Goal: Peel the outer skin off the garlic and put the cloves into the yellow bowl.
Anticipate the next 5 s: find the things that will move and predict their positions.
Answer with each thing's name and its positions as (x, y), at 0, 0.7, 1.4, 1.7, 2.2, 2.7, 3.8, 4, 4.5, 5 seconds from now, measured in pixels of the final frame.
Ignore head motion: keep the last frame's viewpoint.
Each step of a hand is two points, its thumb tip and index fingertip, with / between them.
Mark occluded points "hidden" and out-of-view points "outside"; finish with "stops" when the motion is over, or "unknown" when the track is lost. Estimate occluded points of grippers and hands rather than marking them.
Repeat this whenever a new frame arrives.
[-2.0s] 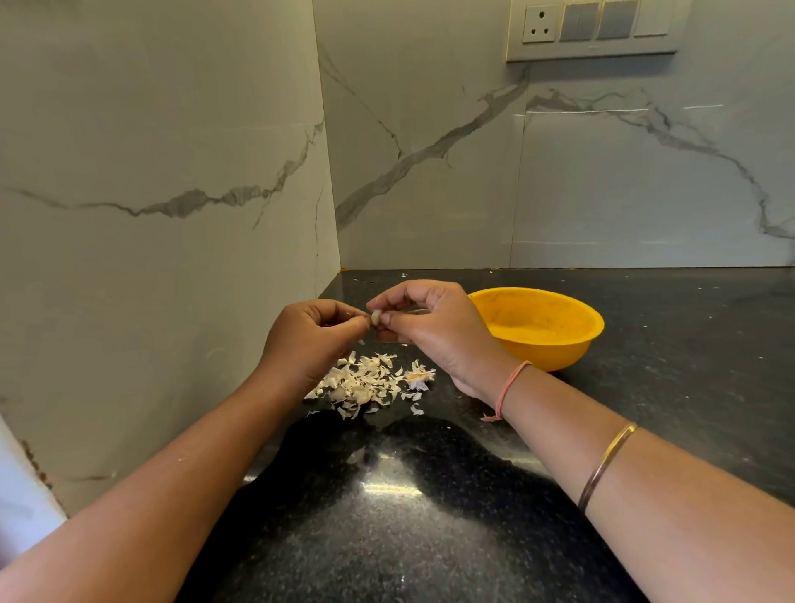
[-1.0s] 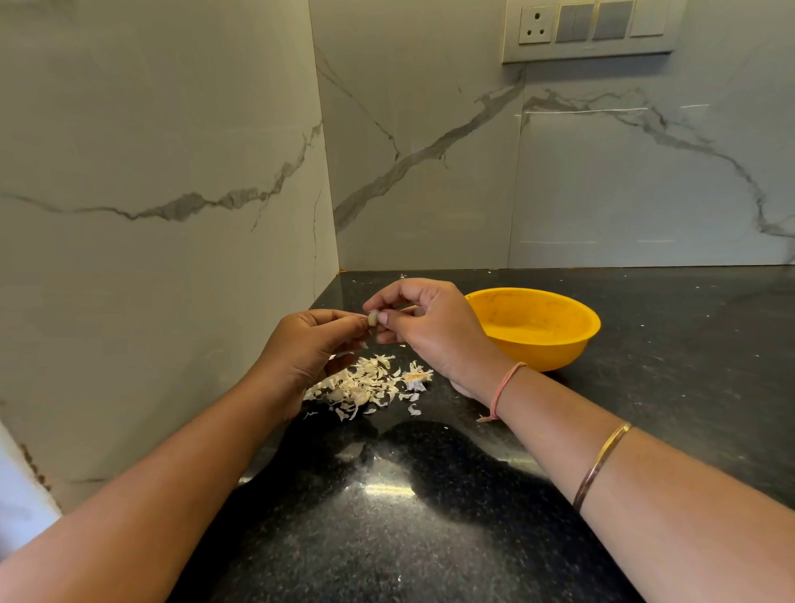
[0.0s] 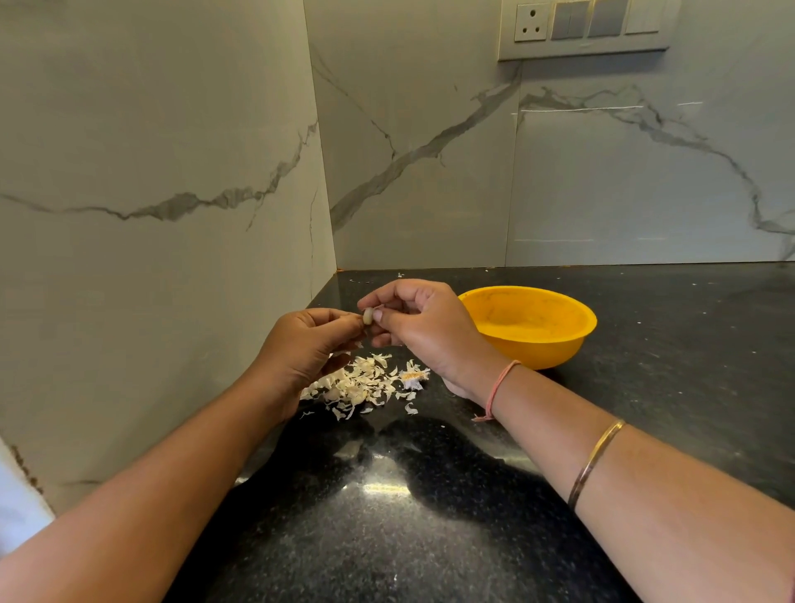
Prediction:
left hand: (367, 316)/(368, 324) (339, 298)/(344, 312) (363, 305)/(360, 317) (343, 324)/(356, 313) (356, 329)/(351, 314) (331, 320)/(351, 330) (368, 336)/(370, 317) (378, 329)/(374, 303) (373, 314)/(373, 297) (369, 315)/(378, 291)
right hand: (375, 317)/(360, 310) (374, 327)/(360, 314) (373, 325)/(359, 321) (375, 322)/(365, 307) (431, 251)/(437, 266) (436, 275)/(421, 275) (383, 306)/(380, 305) (380, 310)/(376, 311) (369, 314)/(366, 318) (366, 317)/(370, 304)

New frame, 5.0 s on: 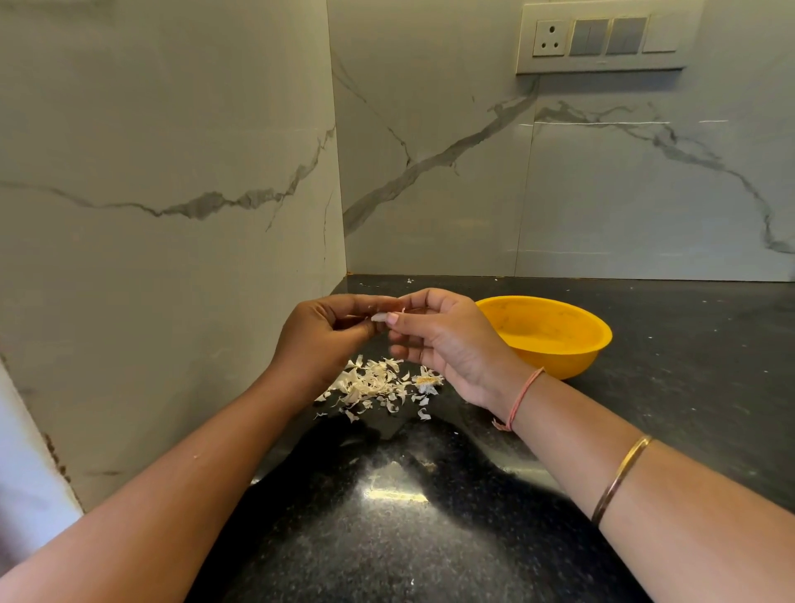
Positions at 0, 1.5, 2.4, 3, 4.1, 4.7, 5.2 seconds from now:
left hand: (385, 319)/(396, 295) (377, 308)/(386, 309) (378, 320)/(388, 324) (377, 316)/(387, 322) (376, 302)/(384, 312) (376, 318)/(384, 325) (371, 311)/(385, 315)
right hand: (383, 321)/(386, 308) (392, 315)/(384, 306) (390, 317)/(386, 322) (386, 316)/(382, 317) (389, 315)/(383, 310) (385, 321)/(381, 325) (388, 308)/(385, 312)

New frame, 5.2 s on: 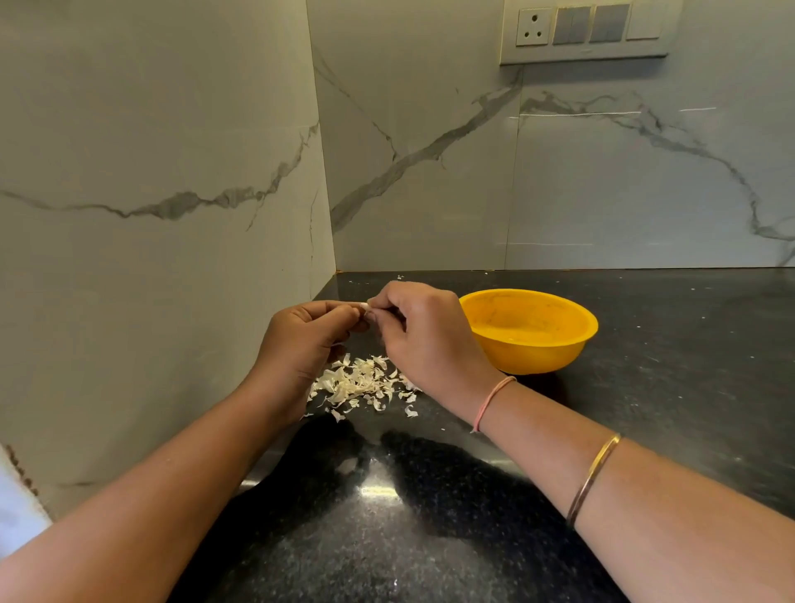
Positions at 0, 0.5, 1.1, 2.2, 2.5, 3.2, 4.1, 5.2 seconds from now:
left hand: (355, 309)/(369, 313) (367, 312)/(364, 334) (356, 327)/(343, 348) (358, 304)/(369, 306) (356, 309)/(370, 310) (359, 307)/(370, 310) (351, 305)/(359, 315) (364, 314)/(369, 324)
right hand: (371, 305)/(369, 309) (372, 310)/(361, 312) (367, 319)/(358, 325) (368, 311)/(370, 303) (364, 317)/(369, 313) (365, 316)/(370, 313) (371, 311)/(371, 302) (367, 322)/(357, 309)

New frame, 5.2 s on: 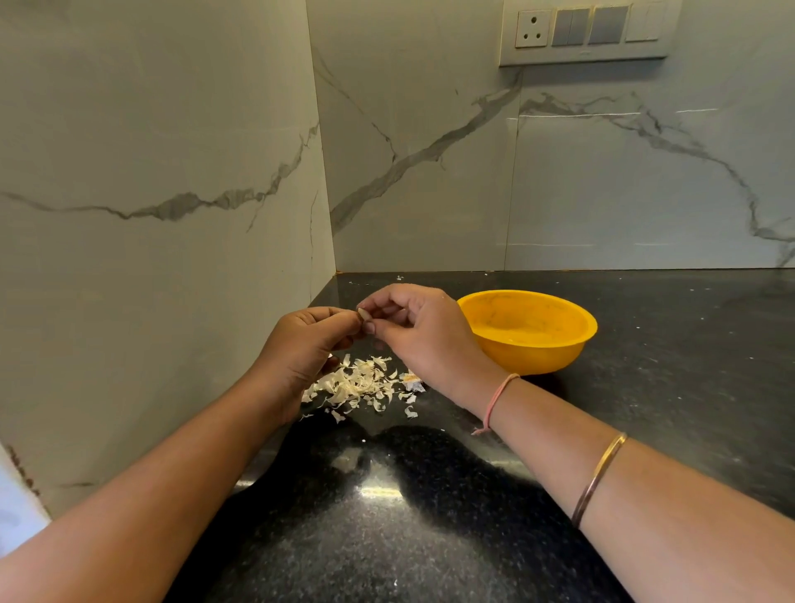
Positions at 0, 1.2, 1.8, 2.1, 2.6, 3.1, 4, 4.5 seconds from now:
slender garlic clove: (364, 315) (371, 321) (367, 313) (376, 302) (373, 310) (366, 316) (367, 313) (381, 295)
right hand: (367, 323)/(357, 310) (376, 315)/(370, 314) (376, 317)/(370, 314) (378, 307)/(368, 301) (376, 320)/(372, 307) (370, 318)/(363, 315) (372, 313)/(366, 313) (378, 300)/(378, 296)

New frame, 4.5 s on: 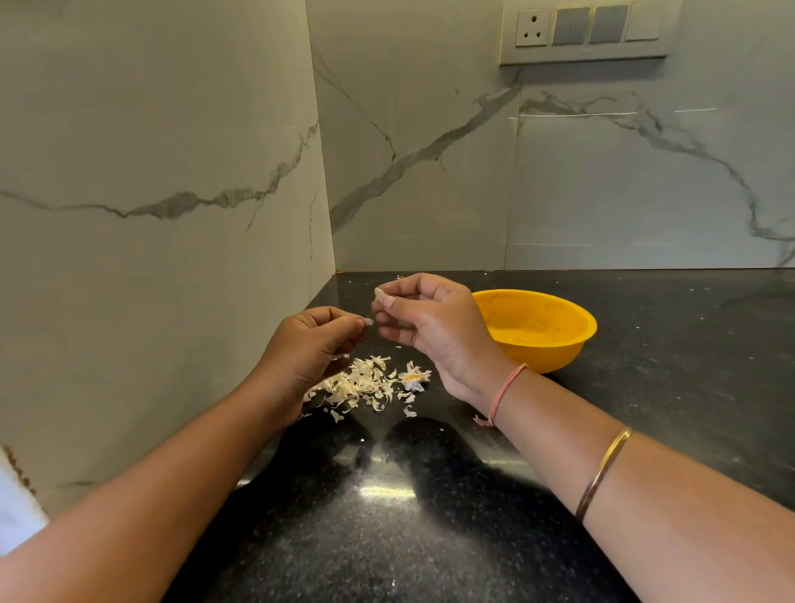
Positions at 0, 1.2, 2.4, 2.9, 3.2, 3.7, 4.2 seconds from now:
slender garlic clove: (380, 295) (365, 324) (374, 306) (370, 313) (370, 319) stops
right hand: (377, 299)/(378, 295) (371, 313)/(366, 318) (377, 318)/(378, 303) (375, 316)/(368, 312) (380, 316)/(370, 316) (386, 316)/(374, 321) (378, 319)/(369, 322)

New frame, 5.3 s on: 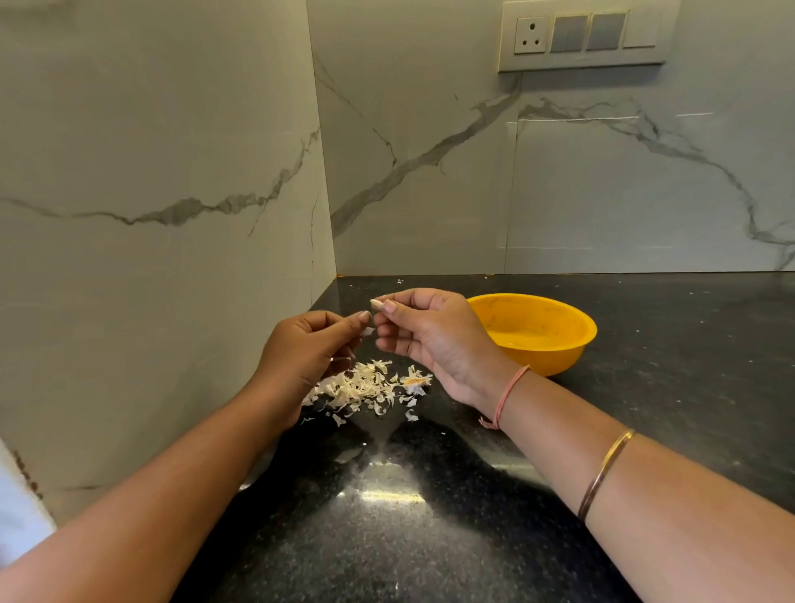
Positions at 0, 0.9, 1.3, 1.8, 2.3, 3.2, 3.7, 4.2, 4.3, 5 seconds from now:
slender garlic clove: (378, 305) (371, 320) (370, 310) (380, 308) (372, 318) (360, 322) (333, 317) (355, 323) (358, 324) (362, 309)
left hand: (367, 314)/(364, 330) (361, 321)/(366, 325) (366, 329)/(369, 336) (349, 314)/(366, 317) (364, 311)/(363, 311) (359, 317)/(350, 344) (332, 304)/(328, 328) (346, 295)/(360, 328) (348, 296)/(363, 331) (356, 290)/(366, 325)
right hand: (381, 308)/(372, 308) (380, 316)/(367, 314) (378, 313)/(366, 313) (380, 309)/(378, 310) (389, 284)/(377, 314) (360, 324)/(385, 350) (364, 314)/(383, 334) (370, 310)/(364, 334) (363, 300)/(366, 339) (367, 304)/(373, 329)

